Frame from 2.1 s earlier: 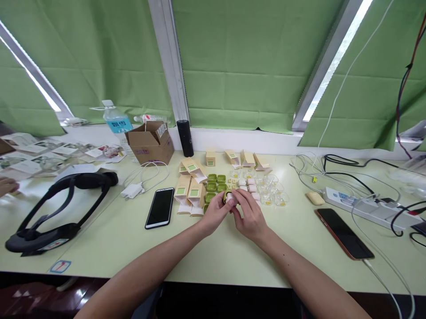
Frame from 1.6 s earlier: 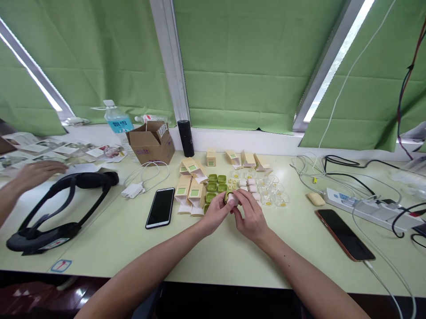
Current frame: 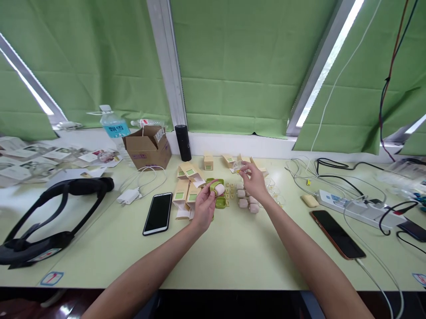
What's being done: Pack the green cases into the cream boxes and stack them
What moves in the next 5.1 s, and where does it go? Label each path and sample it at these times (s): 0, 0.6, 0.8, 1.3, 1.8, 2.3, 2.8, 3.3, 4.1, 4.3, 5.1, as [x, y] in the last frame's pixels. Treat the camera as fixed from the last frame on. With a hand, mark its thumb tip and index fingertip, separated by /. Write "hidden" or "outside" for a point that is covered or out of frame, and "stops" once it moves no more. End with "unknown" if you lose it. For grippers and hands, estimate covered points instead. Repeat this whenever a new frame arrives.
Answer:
green case lid with ring handle: [216, 188] [219, 188] [222, 192] [231, 195] [230, 199] [232, 200] [234, 201] [228, 215] [228, 220] stops
pale pink insert: [220, 189] [223, 191] [226, 193] [231, 200] hidden hidden hidden hidden hidden hidden hidden
clear plastic case body: [238, 169] [238, 198] [236, 201] [236, 204] [232, 207] [231, 208] [232, 209] [226, 223] stops
cream box with green label: [229, 161] [229, 161] [229, 161] [229, 161] [229, 161] [229, 161] [229, 161] [229, 161] [229, 161] [230, 162] [212, 178]
left hand: [216, 191]/[217, 182] [219, 194]/[218, 181] [223, 197]/[220, 183] [227, 203]/[226, 188] [227, 205]/[228, 191] [227, 205]/[227, 187] [225, 200]/[224, 187] [218, 195]/[218, 187] [218, 195]/[221, 191] [218, 194]/[220, 189] [211, 186]/[206, 176]
right hand: [241, 172]/[239, 173] [242, 199]/[241, 186] [239, 202]/[238, 188] [238, 205]/[235, 190] [237, 206]/[235, 190] [236, 207]/[235, 190] [233, 208]/[236, 193] [230, 224]/[232, 218] [239, 179]/[235, 177] [238, 177]/[233, 174] [230, 217]/[220, 212]

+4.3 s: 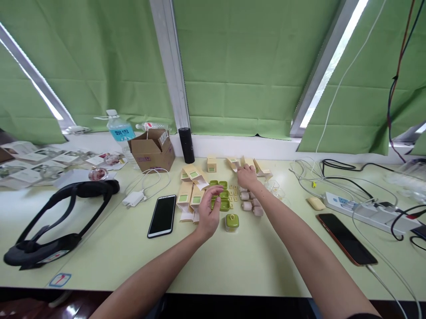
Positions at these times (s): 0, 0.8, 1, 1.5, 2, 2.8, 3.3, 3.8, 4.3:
cream box with green label: [234, 164] [217, 181] [219, 183] [240, 194] [239, 196] [240, 195] [242, 192] [238, 197] [237, 197]
left hand: [221, 197]/[223, 192] [214, 188]/[209, 179] [218, 191]/[212, 181] [231, 204]/[231, 187] [234, 206]/[231, 188] [235, 205]/[231, 187] [239, 221]/[233, 184] [233, 207]/[229, 187] [233, 205]/[229, 189]
right hand: [241, 179]/[237, 176] [234, 220]/[224, 215] [240, 216]/[233, 213] [246, 205]/[239, 191] [244, 206]/[239, 192] [244, 203]/[240, 192] [245, 201]/[243, 190] [245, 206]/[239, 193] [243, 209]/[238, 193]

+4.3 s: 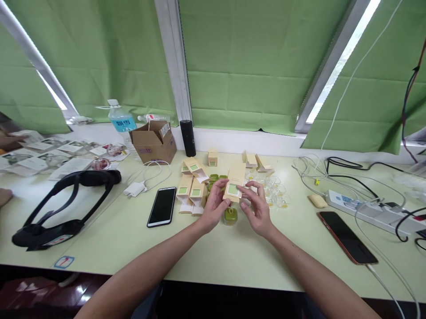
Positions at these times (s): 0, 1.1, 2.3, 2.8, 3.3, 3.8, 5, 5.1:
green case lid with ring handle: [230, 214] [230, 214] [258, 187] [257, 185] [258, 188] [259, 187] [235, 206] [235, 206]
clear plastic case body: [230, 222] [230, 222] [249, 191] [248, 189] [248, 190] [249, 189] hidden hidden
cream box with green label: [234, 188] [234, 189] [228, 194] [234, 212] [239, 212] [236, 209] [233, 211] [233, 212]
left hand: [232, 199]/[229, 182] [229, 196]/[227, 187] [223, 207]/[229, 185] [230, 223]/[236, 191] [231, 214]/[236, 203] [230, 213]/[240, 204] [224, 212]/[235, 192] [224, 211]/[235, 192]
right hand: [242, 203]/[237, 187] [240, 201]/[237, 192] [252, 195]/[251, 184] [251, 192]/[252, 180] [250, 195]/[252, 182] [252, 193]/[255, 181] [235, 212]/[233, 204] [236, 209]/[233, 206]

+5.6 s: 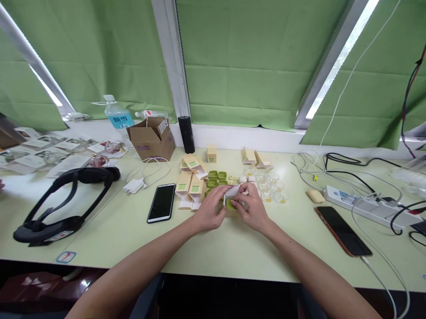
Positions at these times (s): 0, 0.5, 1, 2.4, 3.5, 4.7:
cream box with green label: [232, 207] [232, 207] [232, 205] [231, 210] [238, 207] [239, 190]
left hand: [223, 207]/[234, 188] [226, 198]/[231, 190] [228, 202]/[227, 191] [225, 209]/[227, 207] [217, 201]/[225, 203] [217, 201]/[227, 200]
right hand: [234, 201]/[232, 204] [240, 195]/[243, 187] [236, 202]/[236, 195] [237, 206]/[236, 211] [249, 204]/[245, 196] [241, 195]/[238, 182]

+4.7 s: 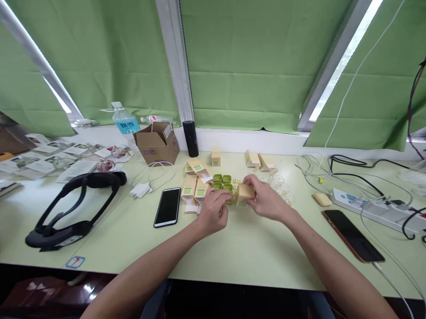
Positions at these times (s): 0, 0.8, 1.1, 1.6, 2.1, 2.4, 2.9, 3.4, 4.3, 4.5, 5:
cream box with green label: [245, 194] [226, 158] stops
green case lid: hidden hidden hidden hidden [216, 211] [216, 211] [217, 211] [213, 190] [228, 212] [229, 227] [234, 243]
left hand: [223, 205]/[233, 204] [226, 208]/[236, 207] [226, 209]/[236, 207] [226, 211]/[237, 209] [214, 192]/[221, 191] [212, 204]/[214, 200] [213, 216]/[213, 209] [224, 194]/[220, 182] [226, 193]/[221, 189] [226, 197]/[225, 193] [229, 253]/[238, 236]
right hand: [246, 199]/[243, 185] [231, 168]/[226, 163] [224, 164]/[225, 160] [232, 162]/[226, 156] [244, 195]/[241, 195] [237, 208]/[238, 214] [239, 209]/[241, 216] [238, 208]/[235, 209] [250, 204]/[236, 200] [249, 206]/[236, 203] [237, 216]/[240, 217]

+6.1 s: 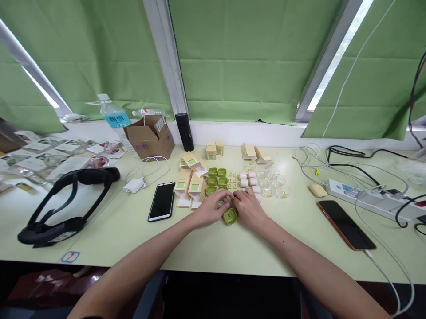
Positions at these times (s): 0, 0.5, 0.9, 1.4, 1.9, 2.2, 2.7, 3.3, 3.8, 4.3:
green case lid: [230, 216] [230, 215] [231, 211] [229, 195] [229, 194] [230, 195] [232, 200] stops
small yellow ring handle: hidden hidden [237, 187] [231, 195] [235, 193] [236, 193] hidden hidden hidden hidden
left hand: [230, 206]/[234, 201] [229, 225]/[233, 208] [230, 221]/[234, 207] [232, 205]/[233, 189] [226, 196]/[235, 184] [227, 197]/[234, 185] [228, 202]/[236, 188] [232, 206]/[237, 192] stops
right hand: [236, 203]/[233, 205] [238, 199]/[235, 204] [244, 193]/[236, 190] [238, 195]/[232, 197] [239, 197]/[233, 194] [241, 196]/[234, 194] [237, 199]/[230, 201] [235, 200]/[232, 205] [234, 201]/[232, 207] [233, 201]/[230, 204]

